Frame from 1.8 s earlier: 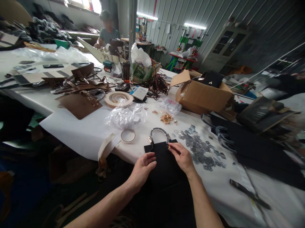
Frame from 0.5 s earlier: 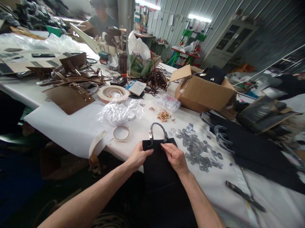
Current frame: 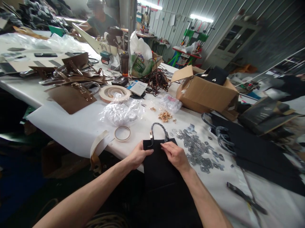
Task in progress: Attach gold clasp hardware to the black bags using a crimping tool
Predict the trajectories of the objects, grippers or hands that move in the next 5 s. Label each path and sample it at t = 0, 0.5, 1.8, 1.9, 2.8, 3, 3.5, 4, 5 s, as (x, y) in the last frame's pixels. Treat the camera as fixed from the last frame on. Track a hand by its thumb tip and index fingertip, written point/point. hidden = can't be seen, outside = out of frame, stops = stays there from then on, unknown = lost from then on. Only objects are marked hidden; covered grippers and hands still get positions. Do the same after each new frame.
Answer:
black bag panel with handle: (162, 175) (163, 176) (165, 174) (165, 173) (160, 159) (158, 155) (156, 151) (156, 158) (158, 178)
left hand: (157, 152)/(155, 145) (158, 152)/(156, 146) (152, 150)/(147, 149) (152, 149)/(146, 149) (147, 142)/(147, 142) stops
right hand: (164, 148)/(159, 144) (164, 148)/(159, 144) (166, 156)/(160, 142) (166, 156)/(160, 142) (172, 116)/(170, 114) (164, 111)/(161, 109) (155, 113)/(156, 109) (149, 110)/(148, 110) (153, 148)/(155, 144)

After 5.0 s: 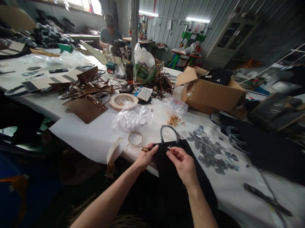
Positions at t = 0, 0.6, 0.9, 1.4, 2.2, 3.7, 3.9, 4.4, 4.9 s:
black bag panel with handle: (176, 181) (174, 184) (185, 182) (185, 182) (186, 168) (179, 181) (178, 180) (180, 182) (180, 182)
small gold strap fitting: (169, 148) (164, 151) (164, 150) (162, 151) hidden (163, 157) (163, 154) hidden hidden
left hand: (160, 146)/(161, 146) (159, 147)/(162, 149) (159, 147)/(162, 146) (159, 148)/(161, 147) (161, 152)/(163, 148) (184, 146)/(186, 145) (192, 147)/(192, 145) (199, 140)/(199, 140) (184, 148)/(177, 141)
right hand: (168, 151)/(169, 148) (165, 154)/(164, 151) (165, 153)/(165, 149) (163, 155)/(163, 150) (168, 151)/(166, 145) unknown

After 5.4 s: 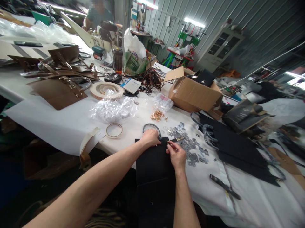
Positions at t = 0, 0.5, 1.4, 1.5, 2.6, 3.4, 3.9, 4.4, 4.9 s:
black bag panel with handle: (155, 174) (155, 173) (155, 172) (153, 171) (169, 200) (147, 178) (149, 179) (149, 177) (151, 177)
right hand: (168, 144)/(169, 141) (168, 144)/(168, 142) (167, 143)/(163, 141) (167, 146)/(165, 140) (202, 171)/(190, 154) (162, 147)/(166, 141) (163, 146)/(162, 140) (154, 150)/(149, 146) (153, 147)/(148, 144)

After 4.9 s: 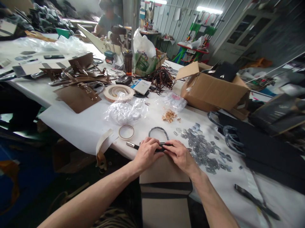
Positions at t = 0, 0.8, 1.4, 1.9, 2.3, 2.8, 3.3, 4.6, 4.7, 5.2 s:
silver backing plate: hidden hidden hidden hidden hidden hidden (210, 167) (160, 148) stops
right hand: (166, 150)/(161, 146) (163, 149)/(160, 145) (164, 150)/(160, 146) (165, 148)/(161, 149) (164, 146)/(161, 147) (223, 162)/(218, 156) (213, 171)/(211, 169) (161, 147)/(160, 148) (161, 147)/(160, 148) (163, 148)/(160, 144)

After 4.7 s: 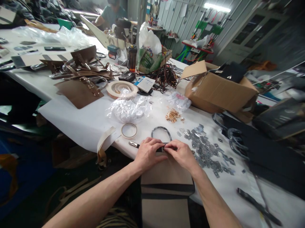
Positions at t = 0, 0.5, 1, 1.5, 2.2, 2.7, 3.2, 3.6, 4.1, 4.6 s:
black bag panel with handle: (167, 185) (166, 184) (172, 182) (172, 183) (172, 182) (173, 182) (170, 185) stops
silver backing plate: hidden hidden hidden hidden hidden (232, 158) (224, 154) (183, 151) (179, 148) (181, 147)
left hand: (167, 158)/(166, 146) (167, 157)/(165, 146) (166, 155)/(181, 149) (186, 153)/(183, 149) (185, 152)/(182, 151) (184, 152)/(181, 151) (184, 159)/(179, 148) (185, 158)/(178, 149) (184, 157)/(178, 150) (183, 156)/(179, 149)
right hand: (166, 147)/(164, 148) (168, 148)/(164, 144) (236, 173)/(236, 169) (240, 176)/(235, 171) (242, 170)/(237, 164) (232, 162)/(230, 162) (223, 154)/(221, 152) (184, 150)/(182, 149) (180, 149)/(179, 149) (179, 149)/(180, 146)

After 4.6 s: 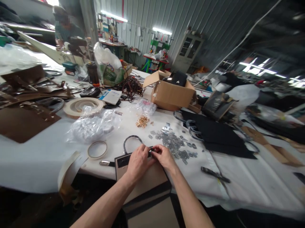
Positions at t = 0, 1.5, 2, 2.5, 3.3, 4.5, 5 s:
black bag panel with handle: (147, 190) (143, 196) (136, 200) (136, 201) (136, 201) (143, 196) (145, 192)
silver backing plate: (152, 150) (149, 156) (148, 156) (146, 157) (146, 156) (151, 154) (151, 154)
silver backing plate: hidden (170, 147) (147, 156) (121, 166) (121, 165) (120, 163) (123, 162)
dark metal crimping tool: (215, 175) (215, 175) (215, 175) (215, 175) (215, 175) (212, 173) (209, 159)
left hand: (154, 158)/(150, 153) (125, 173)/(122, 160) (123, 168)/(122, 166) (125, 174)/(121, 161) (125, 173)/(121, 161) (149, 176)/(152, 160) (154, 172)/(153, 158)
right hand: (150, 152)/(152, 150) (176, 147)/(178, 143) (126, 159)/(129, 156) (123, 165)/(123, 166) (122, 162)/(122, 164) (207, 168)/(211, 164) (209, 158)/(207, 158)

